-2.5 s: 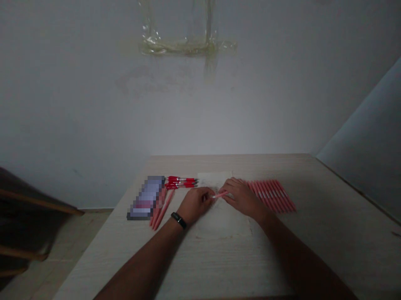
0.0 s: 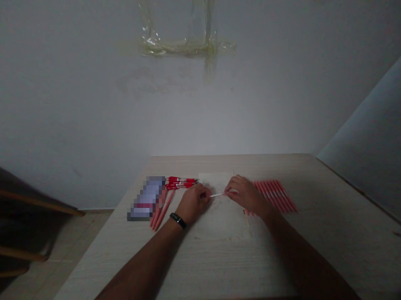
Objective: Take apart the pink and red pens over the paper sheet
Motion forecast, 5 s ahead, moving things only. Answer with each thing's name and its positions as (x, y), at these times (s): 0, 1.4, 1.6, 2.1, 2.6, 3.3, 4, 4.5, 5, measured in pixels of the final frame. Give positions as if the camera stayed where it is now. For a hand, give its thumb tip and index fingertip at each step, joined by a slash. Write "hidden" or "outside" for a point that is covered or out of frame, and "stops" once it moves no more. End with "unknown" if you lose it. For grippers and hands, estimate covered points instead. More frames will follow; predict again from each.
white pen refill: (216, 195) (217, 196) (218, 196) (219, 203) (223, 198) (224, 201) (225, 205) stops
left hand: (208, 198)/(210, 198) (208, 200)/(212, 200) (208, 200)/(212, 201) (215, 205)/(219, 205) (213, 200)/(216, 197) (214, 212)/(217, 193) stops
right hand: (225, 194)/(227, 194) (234, 195)/(235, 196) (235, 188)/(236, 191) (224, 204)/(223, 204) (235, 197)/(235, 198) (236, 200)/(235, 202) (237, 200)/(236, 200) stops

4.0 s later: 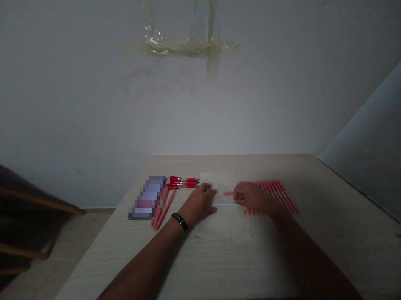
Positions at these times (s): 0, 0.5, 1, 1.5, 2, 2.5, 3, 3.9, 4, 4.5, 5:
left hand: (215, 212)/(218, 194) (215, 211)/(218, 194) (215, 211)/(218, 194) (215, 204)/(217, 190) (209, 199)/(208, 189) (213, 198)/(214, 192) (218, 197)/(218, 196) (214, 194)/(214, 192) stops
right hand: (238, 201)/(238, 201) (237, 197)/(237, 198) (238, 198)/(237, 199) (238, 194)/(239, 196) (239, 190)/(240, 192) (228, 193)/(227, 192) (221, 192)/(222, 192) (221, 193)/(223, 192) (222, 193)/(223, 192) (220, 201)/(220, 197) (224, 196)/(222, 192)

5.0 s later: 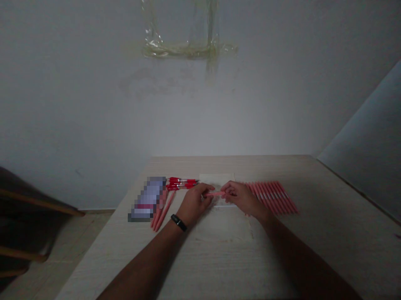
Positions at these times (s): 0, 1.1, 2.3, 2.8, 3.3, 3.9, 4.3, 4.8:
left hand: (212, 196)/(214, 192) (215, 197)/(211, 197) (216, 199)/(216, 202) (217, 200)/(217, 200) (216, 196)/(216, 200) (197, 179)/(196, 182) (199, 180)/(196, 188) (201, 183)/(200, 190)
right hand: (224, 197)/(222, 193) (230, 191)/(230, 193) (222, 200)/(221, 199) (225, 198)/(226, 200) (225, 199)/(226, 201) (243, 179)/(250, 187) (247, 176)/(258, 186) (249, 175)/(253, 181)

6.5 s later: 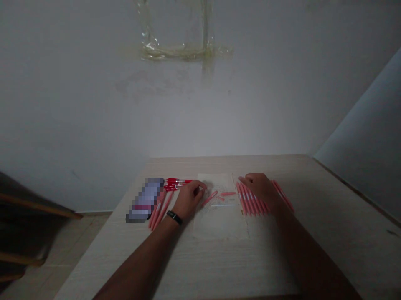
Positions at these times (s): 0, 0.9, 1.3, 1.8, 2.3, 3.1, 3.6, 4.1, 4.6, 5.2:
pink pen barrel: (211, 197) (211, 197) (211, 197) (211, 197) (211, 197) (212, 197) (213, 196) (215, 192) (215, 193) (213, 190)
small pink pen plunger: (221, 197) (221, 197) (220, 198) (218, 193) (218, 194) (217, 196) (222, 191) (224, 186) (221, 190) hidden
left hand: (203, 191)/(206, 190) (216, 196)/(215, 199) (214, 193)/(211, 195) (214, 193)/(211, 195) (215, 195)/(213, 196) (216, 199)/(214, 194) (210, 199)/(210, 194) (209, 198)/(212, 194) (211, 197)/(214, 195) (208, 194)/(210, 191)
right hand: (240, 178)/(251, 188) (223, 198)/(223, 199) (223, 198)/(224, 199) (221, 195)/(223, 196) (222, 196)/(223, 197) (217, 198)/(216, 199) (225, 191)/(225, 192) (229, 189)/(227, 188) (225, 192)/(219, 186) (232, 190)/(229, 190)

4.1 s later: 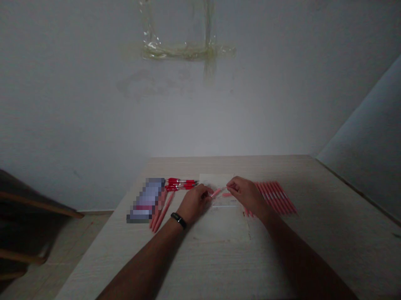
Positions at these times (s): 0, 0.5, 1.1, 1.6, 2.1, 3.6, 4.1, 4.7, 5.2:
pink pen grip section: (227, 194) (227, 194) (227, 194) (227, 194) (227, 194) (227, 194) (227, 194) (232, 185) (232, 183)
white pen refill: (224, 207) (224, 207) (224, 207) (224, 207) (224, 207) (221, 192) (219, 194) (216, 190) (217, 191)
right hand: (230, 189)/(229, 189) (226, 193)/(221, 187) (233, 191)/(231, 191) (236, 198)/(236, 199) (237, 200)/(236, 202) (236, 188)/(231, 190) (231, 192)/(227, 187) (235, 186)/(234, 186) (236, 184)/(235, 184)

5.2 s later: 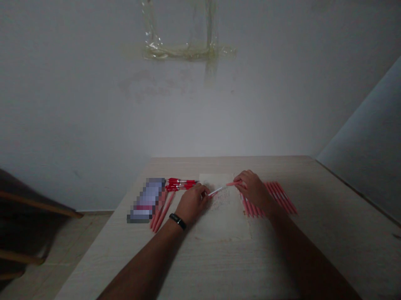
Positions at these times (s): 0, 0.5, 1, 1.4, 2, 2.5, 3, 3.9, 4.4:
pink pen grip section: (233, 183) (233, 184) (232, 188) (223, 195) (224, 194) (228, 189) (228, 189) (233, 187) (227, 191)
left hand: (208, 196)/(209, 197) (208, 196)/(209, 197) (208, 197)/(211, 197) (210, 198)/(214, 197) (211, 197)/(214, 189) (208, 196)/(209, 192) (208, 200)/(210, 196) stops
right hand: (236, 184)/(236, 184) (235, 185)/(235, 184) (233, 188)/(233, 189) (224, 198)/(225, 198) (226, 196)/(223, 196) (228, 191)/(226, 192) (230, 191)/(227, 190) (237, 188)/(230, 188) (230, 189)/(225, 186)

